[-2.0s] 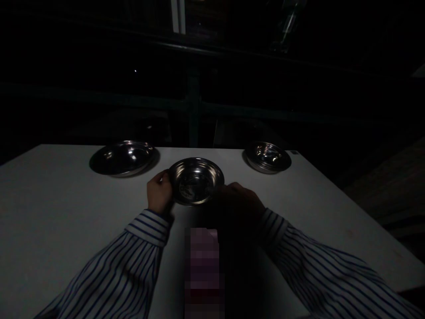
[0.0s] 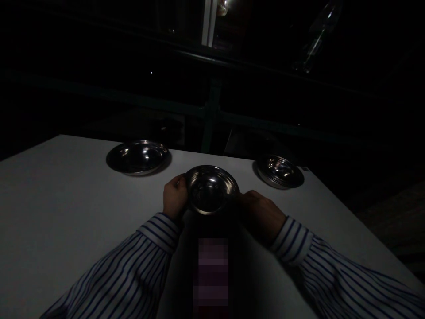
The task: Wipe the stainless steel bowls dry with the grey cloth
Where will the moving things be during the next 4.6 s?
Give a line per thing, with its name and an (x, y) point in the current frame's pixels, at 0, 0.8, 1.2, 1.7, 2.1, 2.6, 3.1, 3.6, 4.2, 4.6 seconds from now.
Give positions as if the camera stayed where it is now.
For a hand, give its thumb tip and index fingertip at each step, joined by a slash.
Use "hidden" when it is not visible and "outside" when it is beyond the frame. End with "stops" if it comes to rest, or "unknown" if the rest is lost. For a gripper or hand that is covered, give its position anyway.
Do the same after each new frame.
small stainless steel bowl: (211, 190) (211, 190) (213, 190) (213, 191) (210, 192) (213, 191) (209, 193) (202, 194) (208, 183) (211, 182)
grey cloth: (240, 203) (235, 182) (228, 173) (220, 170) (192, 171) (221, 169) (191, 169) (182, 174) (179, 186) (188, 196)
left hand: (185, 178)/(187, 175) (185, 178)/(190, 175) (186, 178)/(192, 176) (187, 178)/(195, 178) (186, 178)/(192, 178) (186, 178)/(193, 178) (184, 177)/(190, 177) (173, 172)/(186, 183) (170, 171)/(184, 183) (185, 181)/(187, 180)
right hand: (242, 205)/(232, 200) (236, 184)/(231, 183) (228, 175)/(225, 176) (225, 171)/(221, 173) (198, 170)/(191, 169) (225, 170)/(222, 172) (198, 169)/(194, 170) (190, 176)/(188, 177) (184, 195)/(182, 190) (195, 202)/(191, 202)

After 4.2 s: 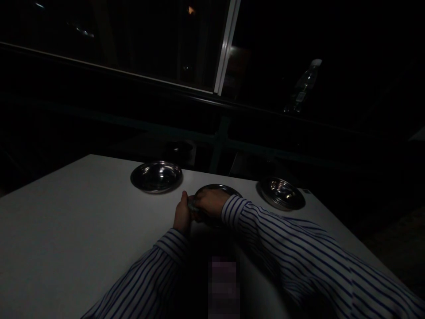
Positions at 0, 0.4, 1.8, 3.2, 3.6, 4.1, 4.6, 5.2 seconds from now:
small stainless steel bowl: (218, 202) (220, 201) (222, 204) (222, 203) (229, 201) stops
grey cloth: (193, 204) (201, 214) hidden (259, 223) (260, 219) (260, 218) (265, 225) (258, 205)
left hand: (186, 190)/(197, 201) (198, 200)/(199, 199) (197, 200)/(197, 196) (193, 195)/(189, 194) (191, 191)/(193, 191) (219, 196)/(217, 196) (267, 206)/(260, 197) (244, 187)/(244, 187)
right hand: (197, 213)/(195, 208) (207, 220)/(203, 219) (242, 230)/(235, 228) (270, 219)/(258, 211) (270, 214)/(266, 208) (269, 212)/(263, 209) (269, 214)/(263, 214) (265, 220)/(259, 187)

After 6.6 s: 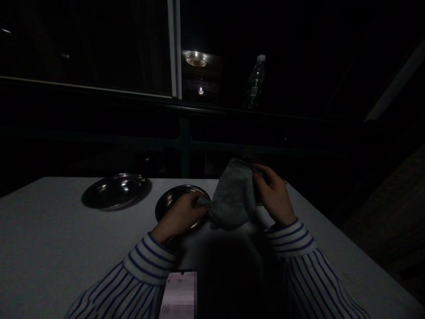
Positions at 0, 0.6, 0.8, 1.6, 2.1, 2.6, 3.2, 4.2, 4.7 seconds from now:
grey cloth: (232, 197) (233, 188) (228, 191) (215, 210) (216, 208) (216, 200) (227, 210) (208, 216) (211, 216)
left hand: (211, 207)/(211, 205) (232, 213)/(226, 198) (226, 202)/(219, 196) (208, 185)/(207, 184) (180, 176)/(174, 172) (185, 186)/(183, 177) (205, 211)/(208, 197) (206, 191)/(209, 188) (207, 190)/(209, 189)
right hand: (255, 174)/(250, 167) (244, 175)/(244, 167) (236, 181)/(237, 166) (237, 197)/(231, 198) (258, 185)/(252, 174) (255, 188)/(248, 178) (260, 172)/(256, 173) (226, 213)/(222, 185) (230, 210)/(225, 203)

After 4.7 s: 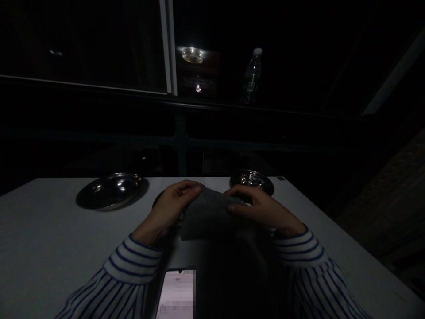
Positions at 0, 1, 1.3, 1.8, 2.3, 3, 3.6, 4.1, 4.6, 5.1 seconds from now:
small stainless steel bowl: (177, 206) (187, 198) (190, 197) (182, 204) (175, 206) (178, 209) (178, 208) (178, 209) (179, 209) (181, 207)
grey cloth: (209, 214) (229, 206) (217, 198) (201, 184) (197, 189) (197, 192) (202, 191) (202, 191) (199, 198) (201, 196)
left hand: (203, 188)/(206, 187) (199, 200)/(199, 206) (189, 182)/(192, 189) (181, 182)/(186, 190) (178, 182)/(183, 194) (171, 177)/(179, 198) (168, 176)/(180, 200) (168, 175)/(182, 198) (170, 177)/(181, 201) (172, 178)/(178, 202)
right hand: (227, 208)/(223, 201) (236, 197)/(230, 192) (224, 194)/(216, 183) (181, 214)/(178, 193) (183, 210)/(178, 191) (183, 216)/(177, 199) (187, 213)/(182, 196) (191, 208)/(188, 192) (178, 230)/(172, 210) (179, 226)/(173, 208)

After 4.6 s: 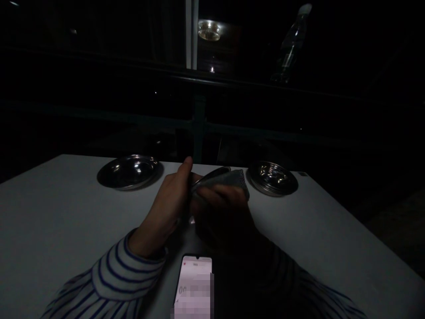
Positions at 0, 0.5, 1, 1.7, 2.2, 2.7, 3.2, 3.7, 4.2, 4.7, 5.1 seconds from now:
grey cloth: (224, 186) (227, 184) (226, 181) (223, 183) (230, 178) (230, 177) (237, 176) (231, 183) (232, 181) (232, 179) (239, 176)
left hand: (196, 159)/(205, 187) (198, 162)/(203, 188) (200, 160)/(202, 185) (199, 161)/(201, 181) (199, 160)/(202, 182) (199, 160)/(201, 184) (211, 171)/(215, 182) (204, 162)/(204, 188) (206, 163)/(203, 189) (203, 164)/(203, 182) (202, 162)/(202, 182)
right hand: (202, 217)/(195, 196) (203, 213)/(197, 194) (220, 192)/(214, 176) (204, 211)/(194, 194) (221, 194)/(215, 175) (230, 186)/(225, 170) (223, 194)/(218, 174) (210, 209)/(203, 189) (212, 204)/(206, 186) (220, 202)/(211, 185) (228, 195)/(220, 180)

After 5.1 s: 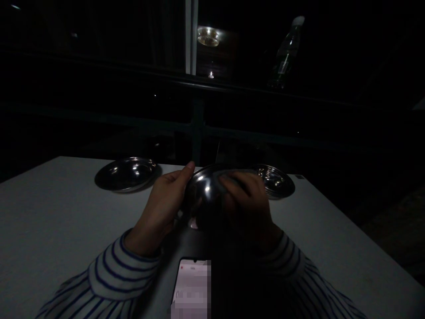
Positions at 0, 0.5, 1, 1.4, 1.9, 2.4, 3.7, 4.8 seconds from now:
small stainless steel bowl: (209, 197) (208, 197) (206, 202) (205, 206) (208, 204) (206, 199) (209, 198) (210, 198)
grey cloth: (234, 180) (230, 183) (225, 192) (226, 189) (228, 185) (235, 179) stops
left hand: (198, 166)/(198, 185) (201, 167)/(199, 191) (198, 164)/(205, 195) (197, 163)/(204, 194) (194, 162)/(203, 196) (188, 162)/(195, 189) (198, 168)/(195, 188) (201, 168)/(198, 189)
right hand: (223, 199)/(216, 184) (216, 202)/(209, 187) (201, 221)/(196, 210) (201, 217)/(196, 200) (206, 214)/(201, 196) (230, 192)/(221, 180) (232, 193)/(222, 178) (229, 194)/(222, 176)

